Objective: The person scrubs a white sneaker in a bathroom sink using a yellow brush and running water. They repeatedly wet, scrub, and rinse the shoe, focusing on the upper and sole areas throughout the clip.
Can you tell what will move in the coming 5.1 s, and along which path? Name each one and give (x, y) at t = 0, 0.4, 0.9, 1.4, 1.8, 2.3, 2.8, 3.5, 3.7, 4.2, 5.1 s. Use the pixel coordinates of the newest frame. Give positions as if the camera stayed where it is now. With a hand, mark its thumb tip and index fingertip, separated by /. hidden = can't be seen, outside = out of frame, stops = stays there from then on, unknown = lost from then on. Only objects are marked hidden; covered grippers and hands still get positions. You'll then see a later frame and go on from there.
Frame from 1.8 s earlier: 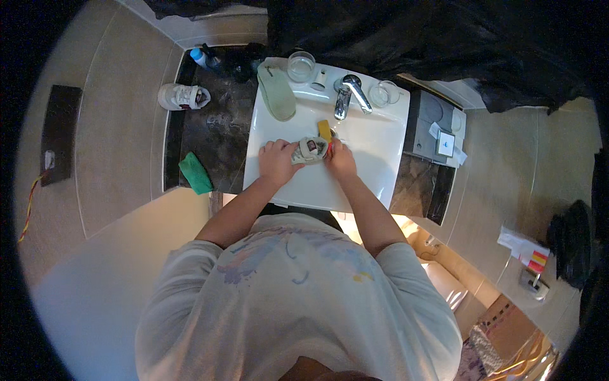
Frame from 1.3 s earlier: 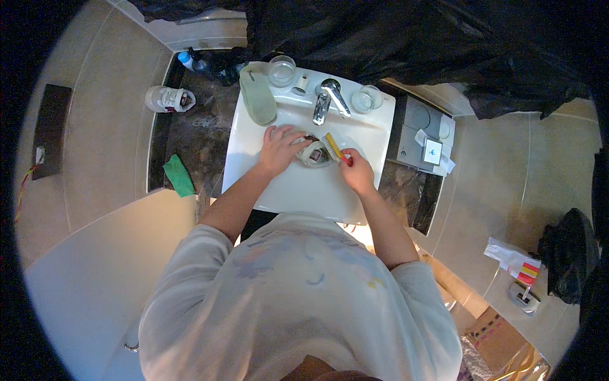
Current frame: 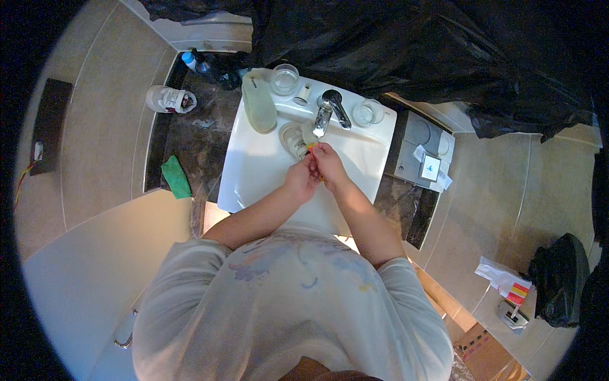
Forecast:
white sneaker: (296, 143) (303, 144) (293, 143) (305, 148) (309, 150) (312, 148) (310, 149) (306, 148) (304, 149) (297, 154) (303, 149)
yellow scrub brush with red handle: (315, 160) (332, 155) (330, 159) (325, 151) (327, 167) (307, 157) (315, 151) (316, 153) (321, 151) (317, 139) (215, 85)
left hand: (308, 155)/(316, 156) (303, 158)/(311, 158) (298, 162)/(296, 165) (303, 158)/(300, 160) (303, 148)/(295, 143) (300, 145)/(290, 137) (294, 142)/(291, 135) (305, 153)/(301, 141) (304, 153)/(301, 142) (282, 153)/(280, 142) (195, 78)/(199, 57)
right hand: (316, 147)/(312, 149) (329, 160)/(328, 161) (323, 169)/(324, 169) (310, 147)/(313, 149) (314, 168)/(318, 166) (312, 171)/(314, 157) (313, 165)/(315, 151) (316, 161)/(315, 154) (332, 167)/(331, 151) (324, 154)/(323, 137) (218, 87)/(218, 86)

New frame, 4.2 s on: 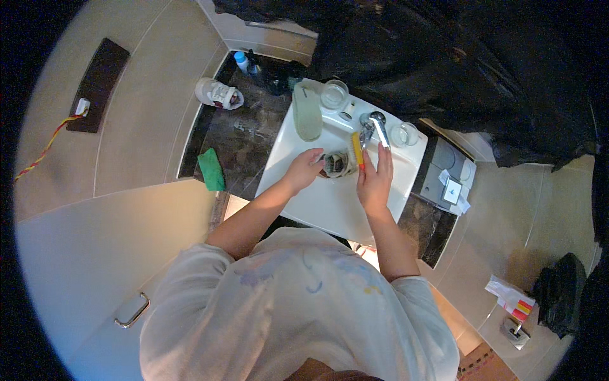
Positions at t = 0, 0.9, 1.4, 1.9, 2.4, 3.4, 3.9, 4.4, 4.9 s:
yellow scrub brush with red handle: (359, 152) (266, 87) (267, 83) (265, 83) (277, 115) (356, 169) (354, 178) (359, 183) (359, 180)
left hand: (323, 161)/(321, 151) (247, 76)/(254, 57) (248, 80)/(260, 60) (248, 79)/(261, 61) (253, 79)/(259, 60) (335, 162)/(336, 159) (339, 163)/(338, 162) (338, 176)/(334, 155) (337, 180)/(341, 160)
right hand: (363, 167)/(364, 150) (268, 89)/(267, 88) (269, 87)/(267, 84) (269, 86)/(265, 85) (283, 121)/(279, 120) (346, 172)/(355, 170) (341, 181)/(354, 179) (355, 190)/(359, 184) (347, 194)/(355, 179)

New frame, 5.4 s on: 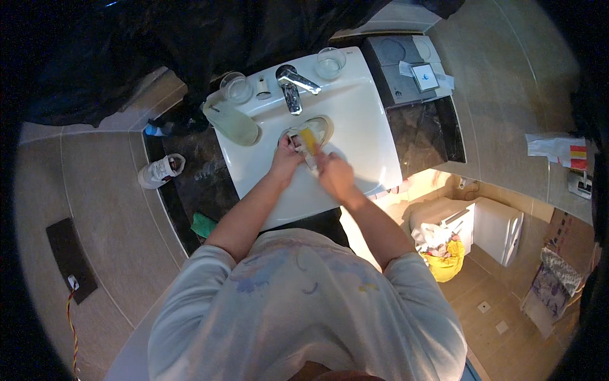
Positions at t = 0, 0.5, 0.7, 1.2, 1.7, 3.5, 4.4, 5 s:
yellow scrub brush with red handle: (311, 147) (303, 150) (323, 143) (308, 141) (304, 142) (328, 133) (329, 125) (314, 158)
left hand: (308, 154)/(299, 132) (306, 152)/(299, 131) (305, 152)/(299, 132) (307, 153)/(302, 132) (306, 154)/(299, 136) (308, 154)/(304, 135) (299, 142)/(307, 140) (294, 141)/(303, 140)
right hand: (321, 162)/(318, 145) (316, 163)/(314, 146) (322, 162)/(320, 148) (319, 156)/(315, 141) (314, 155)/(312, 142) (327, 152)/(329, 136) (332, 140)/(333, 124) (320, 170)/(320, 154)

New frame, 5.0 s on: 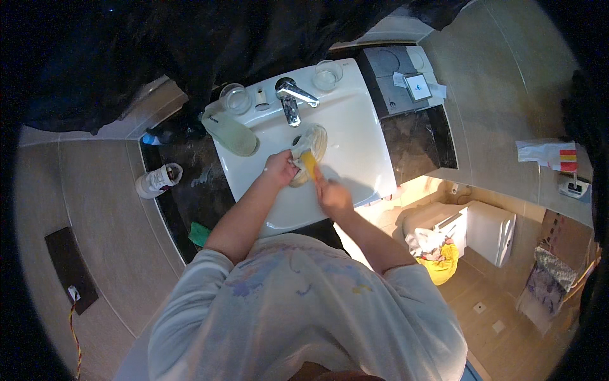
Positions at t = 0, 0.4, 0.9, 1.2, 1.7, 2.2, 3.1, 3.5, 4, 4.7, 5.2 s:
white sneaker: (308, 150) (306, 152) (302, 151) (300, 154) (298, 157) (298, 153) (296, 156) (294, 154) (292, 155) (298, 164) (296, 166)
yellow scrub brush with red handle: (311, 168) (307, 164) (300, 174) (317, 138) (316, 151) (294, 179) (291, 187) (292, 189) (299, 186) (303, 172) (299, 167)
left hand: (291, 151)/(299, 149) (289, 147)/(298, 145) (286, 144)/(294, 144) (284, 142)/(291, 145) (294, 151)/(290, 155) (284, 151)/(282, 160) (281, 157)/(284, 166) (276, 156)/(277, 164) (277, 155)/(273, 159) (285, 164)/(297, 165) (287, 164)/(295, 168)
right hand: (317, 180)/(317, 163) (314, 180)/(313, 161) (311, 187)/(307, 170) (321, 154)/(321, 138) (319, 164)/(320, 150) (302, 193)/(299, 177) (304, 200)/(295, 185) (305, 201)/(299, 187) (306, 199)/(303, 183) (307, 188)/(306, 173) (307, 175)/(305, 164)

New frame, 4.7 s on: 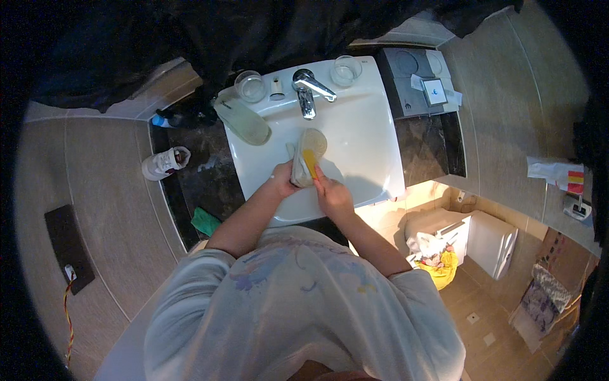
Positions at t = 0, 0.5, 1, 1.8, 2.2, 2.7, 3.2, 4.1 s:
yellow scrub brush with red handle: (312, 166) (309, 160) (317, 155) (310, 164) (327, 155) (290, 168) (302, 161) (312, 150)
left hand: (294, 156)/(307, 158) (296, 156)/(304, 161) (294, 154)/(300, 163) (294, 154)/(302, 151) (300, 154)/(311, 154) (302, 178)/(286, 156) (297, 180)/(287, 161) (296, 172)/(295, 164)
right hand: (315, 182)/(316, 166) (316, 169)/(315, 157) (322, 166)/(321, 155) (320, 184)/(319, 167) (330, 168)/(332, 155) (301, 181)/(299, 165) (316, 171)/(313, 155) (318, 164)/(318, 149)

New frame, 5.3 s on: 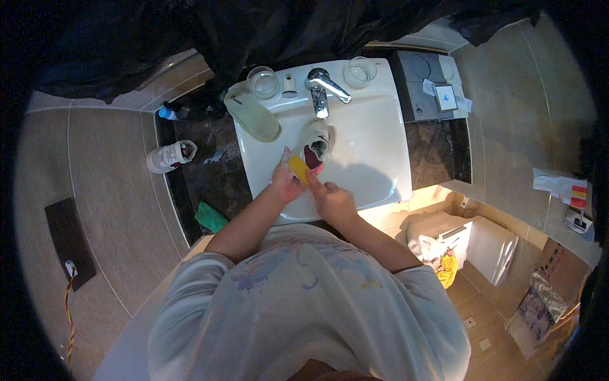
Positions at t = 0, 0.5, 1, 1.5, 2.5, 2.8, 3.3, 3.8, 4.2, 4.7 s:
white sneaker: (314, 145) (317, 141) (310, 150) (312, 144) (308, 144) (307, 146) (316, 140) (323, 141) stops
yellow scrub brush with red handle: (303, 172) (315, 163) (338, 152) (327, 146) (327, 138) (323, 132) (336, 129) (329, 150) (324, 142) (328, 146)
left hand: (290, 149)/(310, 150) (298, 146)/(315, 144) (294, 163)/(293, 158) (300, 141)/(305, 144) (309, 151)/(307, 146) (312, 143)/(311, 141) (315, 137)/(313, 140) (311, 135)/(314, 139) (309, 131)/(314, 136) (314, 140)/(312, 142)
right hand: (314, 190)/(309, 170) (323, 180)/(321, 161) (340, 165)/(341, 151) (331, 160)/(331, 146) (325, 158)/(322, 145) (318, 150)/(322, 147) (328, 147)/(331, 140) (340, 170)/(334, 149) stops

